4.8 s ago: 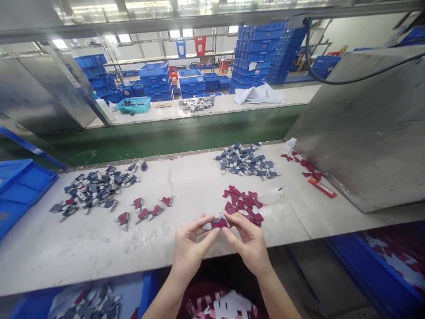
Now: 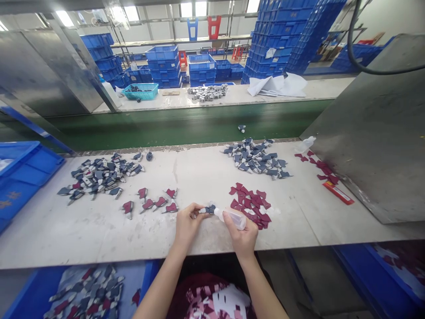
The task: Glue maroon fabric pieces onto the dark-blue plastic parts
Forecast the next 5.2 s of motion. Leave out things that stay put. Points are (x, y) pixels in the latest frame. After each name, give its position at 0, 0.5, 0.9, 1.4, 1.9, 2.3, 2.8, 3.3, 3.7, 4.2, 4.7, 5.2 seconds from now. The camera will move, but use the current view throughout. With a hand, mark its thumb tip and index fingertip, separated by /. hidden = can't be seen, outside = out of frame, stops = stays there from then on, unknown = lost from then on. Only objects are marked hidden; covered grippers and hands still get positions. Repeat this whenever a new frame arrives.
translucent glue bottle: (233, 218) (236, 219) (242, 218) (286, 216) (297, 203) (293, 203) stops
dark-blue plastic part: (209, 209) (210, 210) (210, 210) (214, 215) (214, 213) (214, 213) (214, 213) (217, 213) (222, 218) (223, 221) (228, 230) (230, 230)
maroon fabric piece: hidden hidden hidden hidden hidden hidden (269, 204) (231, 214) (222, 223) (225, 226) (234, 236) (232, 233)
dark-blue plastic part: (242, 128) (242, 128) (242, 128) (242, 128) (242, 128) (217, 124) (223, 199) stops
left hand: (209, 213)/(206, 211) (209, 214)/(206, 211) (208, 213)/(205, 211) (210, 217)/(209, 207) (211, 138)/(206, 136) (208, 131)/(208, 131) (215, 187)/(214, 179) (214, 217)/(215, 211) (220, 227)/(220, 216) (224, 226)/(220, 218) (235, 238)/(225, 222) (233, 238)/(223, 223)
right hand: (225, 212)/(225, 211) (227, 213)/(226, 214) (234, 210)/(234, 216) (275, 207)/(276, 206) (284, 198)/(302, 197) (290, 209)/(306, 208) (269, 200)/(264, 204) (235, 217)/(234, 214) (227, 222)/(227, 221) (229, 226)/(228, 219) (235, 233)/(227, 223) (237, 232)/(229, 221)

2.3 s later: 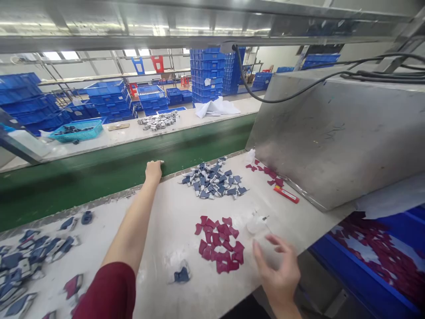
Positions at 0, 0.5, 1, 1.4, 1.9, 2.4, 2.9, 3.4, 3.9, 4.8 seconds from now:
dark-blue plastic part: (181, 275) (181, 275) (183, 274) (185, 290) (184, 299) outside outside (193, 304) outside (187, 303)
maroon fabric piece: hidden (236, 235) (197, 271) (189, 289) (191, 295) (198, 317) (197, 311) (195, 306) (190, 306) (193, 299)
dark-blue plastic part: (160, 165) (187, 249) stops
left hand: (163, 166)/(163, 165) (175, 238)/(174, 227) (179, 285)/(181, 272) (183, 307)/(183, 287) (183, 314)/(179, 295) outside/(178, 313) outside/(178, 314) outside/(187, 307) outside/(191, 312) outside/(182, 298)
right hand: (253, 240)/(266, 232) (233, 234)/(233, 234) (199, 282)/(199, 273) (188, 300)/(191, 293) (190, 308)/(189, 296) outside/(181, 316) outside/(182, 313) (189, 315)/(185, 303) outside (195, 314)/(185, 291)

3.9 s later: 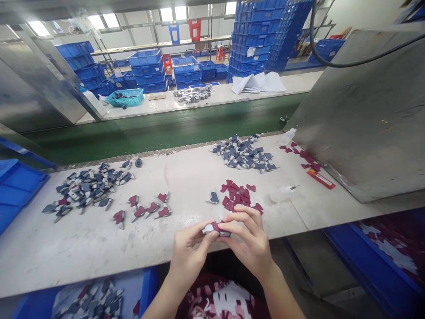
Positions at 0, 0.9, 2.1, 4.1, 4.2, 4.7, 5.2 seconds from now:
translucent glue bottle: (280, 194) (280, 194) (280, 194) hidden (295, 217) (263, 222) (231, 217)
dark-blue plastic part: (214, 228) (215, 223) (215, 224) hidden hidden (156, 196) (156, 196)
maroon fabric piece: (216, 227) (217, 225) (218, 227) hidden hidden (156, 195) (156, 195)
dark-blue plastic part: (284, 120) (284, 120) (284, 120) (218, 128) (216, 148) (204, 216) (203, 215)
left hand: (219, 231)/(221, 224) (217, 232)/(213, 217) (219, 232)/(213, 219) (220, 134)/(223, 132) (213, 150)/(218, 149) (199, 221)/(203, 213) (201, 221)/(203, 214)
right hand: (221, 230)/(219, 227) (223, 227)/(216, 213) (231, 214)/(217, 215) unknown

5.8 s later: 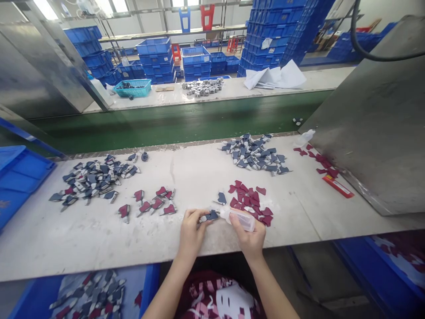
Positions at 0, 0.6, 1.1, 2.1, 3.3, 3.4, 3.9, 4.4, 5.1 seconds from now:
translucent glue bottle: (240, 219) (243, 223) (240, 222) (238, 223) (300, 198) stops
maroon fabric piece: hidden hidden hidden hidden hidden hidden (261, 188) (255, 195) (225, 218)
dark-blue plastic part: (297, 121) (297, 121) (297, 121) (297, 121) (297, 121) (297, 121) (243, 118) (237, 154) (226, 183)
left hand: (206, 220)/(209, 214) (207, 219)/(209, 213) (207, 219)/(210, 213) (206, 220)/(210, 213) (220, 145)/(222, 136) (222, 135)/(226, 128) (236, 130)/(234, 126) (223, 159)/(224, 158) (216, 219)/(216, 212)
right hand: (231, 215)/(230, 213) (235, 219)/(234, 215) (230, 220)/(230, 217) (230, 218)/(227, 219) (290, 196)/(329, 196) (286, 200)/(338, 202) (264, 186)/(258, 188) (260, 194)/(256, 198) (227, 218)/(227, 217)

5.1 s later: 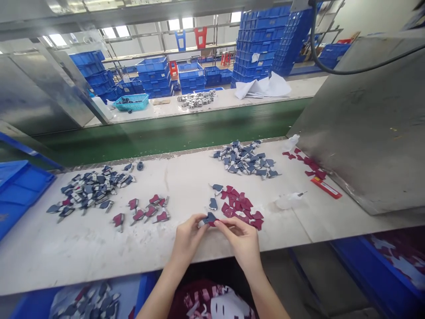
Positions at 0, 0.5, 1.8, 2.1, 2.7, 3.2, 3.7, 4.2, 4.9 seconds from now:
dark-blue plastic part: (209, 219) (214, 228) (220, 236) (220, 233) (216, 225) (217, 227) (214, 231) (213, 231) (199, 222)
maroon fabric piece: (213, 223) (213, 232) (221, 241) (220, 235) (216, 226) (217, 229) (216, 232) (214, 235) (200, 223)
left hand: (207, 224)/(207, 218) (217, 239)/(213, 228) (220, 246)/(218, 238) (218, 241)/(217, 235) (207, 233)/(214, 221) (214, 235)/(215, 224) (215, 238)/(214, 231) (215, 237)/(216, 230) (193, 222)/(197, 218)
right hand: (215, 222)/(216, 222) (220, 228)/(219, 231) (222, 238)/(219, 232) (222, 238)/(218, 228) (216, 231)/(217, 219) (217, 234)/(218, 222) (216, 233)/(212, 225) (216, 229)/(210, 227) (226, 226)/(217, 223)

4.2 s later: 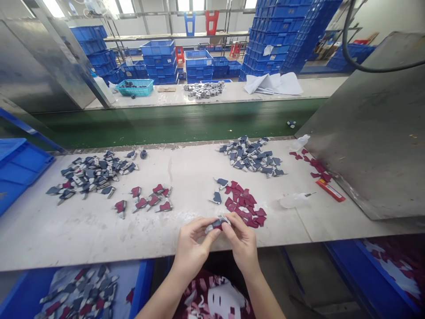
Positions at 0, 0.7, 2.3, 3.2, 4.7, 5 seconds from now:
translucent glue bottle: (294, 200) (294, 200) (308, 217) (231, 213) (227, 215) (223, 213)
dark-blue plastic part: (218, 223) (203, 214) hidden (154, 182) stops
maroon fabric piece: (220, 228) (204, 215) hidden (154, 181) stops
dark-blue plastic part: hidden hidden (242, 134) (204, 209) stops
left hand: (221, 230)/(221, 223) (199, 213)/(202, 210) (241, 136)/(241, 134) (198, 211)/(200, 208) stops
right hand: (222, 222)/(216, 220) (232, 220)/(223, 216) (291, 210)/(297, 211) (223, 210)/(225, 207) (220, 213)/(222, 210) (218, 210)/(220, 207)

